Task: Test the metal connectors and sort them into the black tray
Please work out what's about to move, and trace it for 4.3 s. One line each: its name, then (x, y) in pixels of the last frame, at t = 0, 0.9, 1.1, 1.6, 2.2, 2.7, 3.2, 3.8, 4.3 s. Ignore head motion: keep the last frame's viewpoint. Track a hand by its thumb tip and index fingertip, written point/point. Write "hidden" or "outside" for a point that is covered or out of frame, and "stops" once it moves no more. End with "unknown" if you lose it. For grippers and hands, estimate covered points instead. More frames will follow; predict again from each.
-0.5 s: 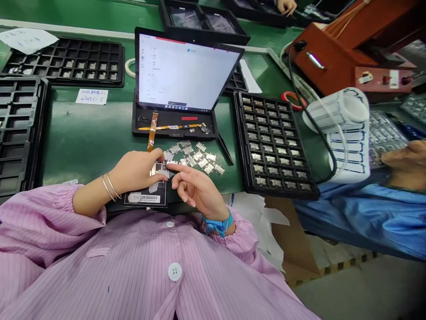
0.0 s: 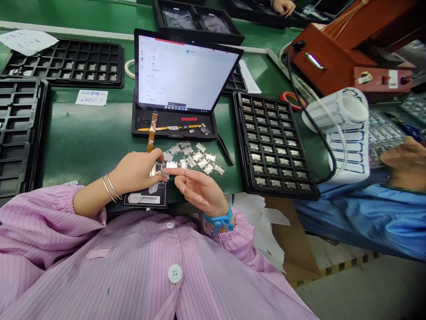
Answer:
small black SIM card holder: hidden hidden hidden hidden hidden hidden (185, 166) (115, 139) (114, 139)
metal connector: (171, 166) (170, 166) (171, 167) (165, 174) (175, 180) hidden hidden hidden hidden
right hand: (183, 171)/(167, 170) (175, 170)/(172, 164) (176, 169)/(174, 165) (163, 181)/(166, 168) (179, 178)/(180, 185) (231, 159)/(227, 160) (190, 169)/(185, 169) (179, 166)/(172, 165) (181, 164)/(174, 167)

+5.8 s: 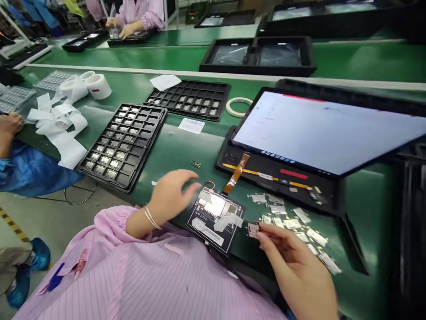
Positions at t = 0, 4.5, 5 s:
black compartment tray: (124, 145) hidden (177, 182)
metal connector: (253, 230) (296, 246) (293, 245)
right hand: (258, 234)/(258, 228) (308, 253)/(302, 243) (301, 250)/(299, 242)

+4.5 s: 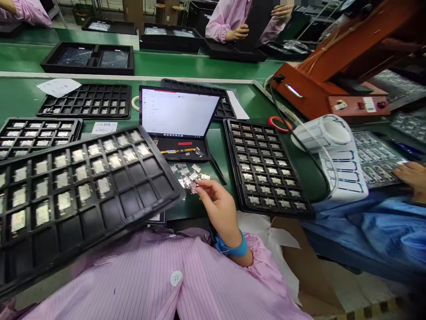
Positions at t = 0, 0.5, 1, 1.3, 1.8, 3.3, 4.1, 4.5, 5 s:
metal connector: (193, 188) (192, 188) (155, 198) (138, 212) (133, 212) (148, 215) (150, 214) (136, 200) (149, 200)
metal connector: hidden hidden hidden (173, 195) (179, 196) (158, 217) (158, 214) (166, 195) (162, 198)
right hand: (198, 188)/(195, 184) (195, 188)/(195, 184) (159, 197)/(157, 192) (144, 211)/(142, 204) (180, 199)/(184, 198) (161, 214)/(168, 218) (160, 211)/(168, 216) (171, 196)/(175, 202) (197, 185)/(199, 185)

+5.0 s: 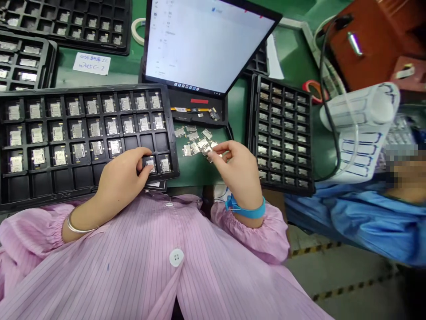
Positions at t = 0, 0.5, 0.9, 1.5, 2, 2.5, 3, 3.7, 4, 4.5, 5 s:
metal connector: (209, 153) (187, 149) (190, 150) (191, 152) (194, 152) (169, 172) (168, 178) (170, 178) (172, 174) (171, 174) (162, 172)
metal connector: hidden hidden hidden hidden hidden (164, 185) (162, 187) (163, 185) (159, 176) (159, 177) (148, 174)
left hand: (148, 166)/(150, 157) (156, 167)/(159, 161) (161, 170)/(163, 167) (166, 175)/(170, 171) (167, 177)/(171, 173) (169, 182)/(161, 188) (168, 188)/(157, 193) (169, 188)/(163, 191) (160, 174)/(166, 174) (157, 176)/(167, 173) (145, 169)/(150, 168)
right hand: (208, 152)/(211, 153) (189, 153)/(194, 150) (198, 151)/(202, 152) (191, 156)/(196, 147) (192, 156)/(197, 152) (172, 170)/(174, 173) (174, 175)/(170, 169) (171, 173)/(175, 171) (174, 171)/(177, 169) (172, 170)/(176, 168) (165, 172)/(169, 168)

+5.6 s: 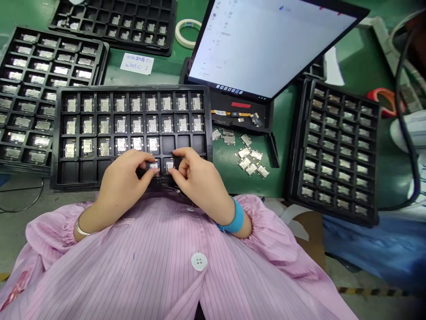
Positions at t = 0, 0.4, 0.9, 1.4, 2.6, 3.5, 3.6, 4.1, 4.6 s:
metal connector: (170, 165) (153, 171) (153, 171) hidden hidden hidden hidden hidden hidden
metal connector: (153, 166) (136, 145) (136, 146) (175, 169) (202, 184) (191, 185) (177, 181) (129, 169) (138, 171)
metal connector: hidden hidden hidden (256, 157) (237, 173) (206, 187) (203, 182) (152, 165) (154, 170)
left hand: (152, 167)/(153, 162) (137, 148)/(136, 141) (138, 149)/(137, 144) (176, 171)/(175, 165) (200, 180)/(214, 175) (190, 180)/(201, 176) (176, 173)/(181, 169) (131, 168)/(130, 162) (144, 169)/(141, 165)
right hand: (174, 169)/(172, 156) (156, 147)/(153, 144) (156, 147)/(150, 148) (262, 161)/(261, 151) (244, 170)/(246, 163) (217, 181)/(215, 154) (211, 174)/(211, 150) (162, 156)/(156, 140) (178, 154)/(173, 137)

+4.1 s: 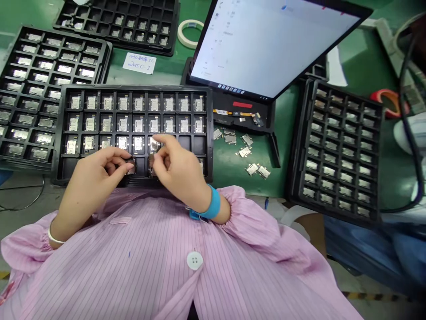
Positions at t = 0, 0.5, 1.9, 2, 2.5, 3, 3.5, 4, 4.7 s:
metal connector: (130, 166) (139, 169) hidden hidden hidden hidden hidden hidden hidden
metal connector: hidden hidden (143, 173) (154, 173) (206, 189) (184, 173) (193, 175) (189, 180) (193, 180)
metal connector: (264, 172) (264, 172) (265, 171) (266, 172) (256, 171) (246, 169) (210, 178) (204, 187) (208, 182)
left hand: (132, 166)/(131, 160) (145, 167)/(143, 163) (146, 180)/(146, 167) (157, 180)/(157, 168) (211, 192)/(211, 186) (191, 173)/(185, 169) (204, 177)/(200, 167) (200, 183)/(196, 171) (191, 181)/(201, 168)
right hand: (163, 154)/(157, 138) (179, 152)/(175, 135) (259, 176)/(266, 170) (263, 177)/(270, 172) (235, 177)/(237, 181) (245, 173)/(252, 171) (211, 184)/(218, 186) (206, 191)/(211, 196) (212, 183)/(222, 196)

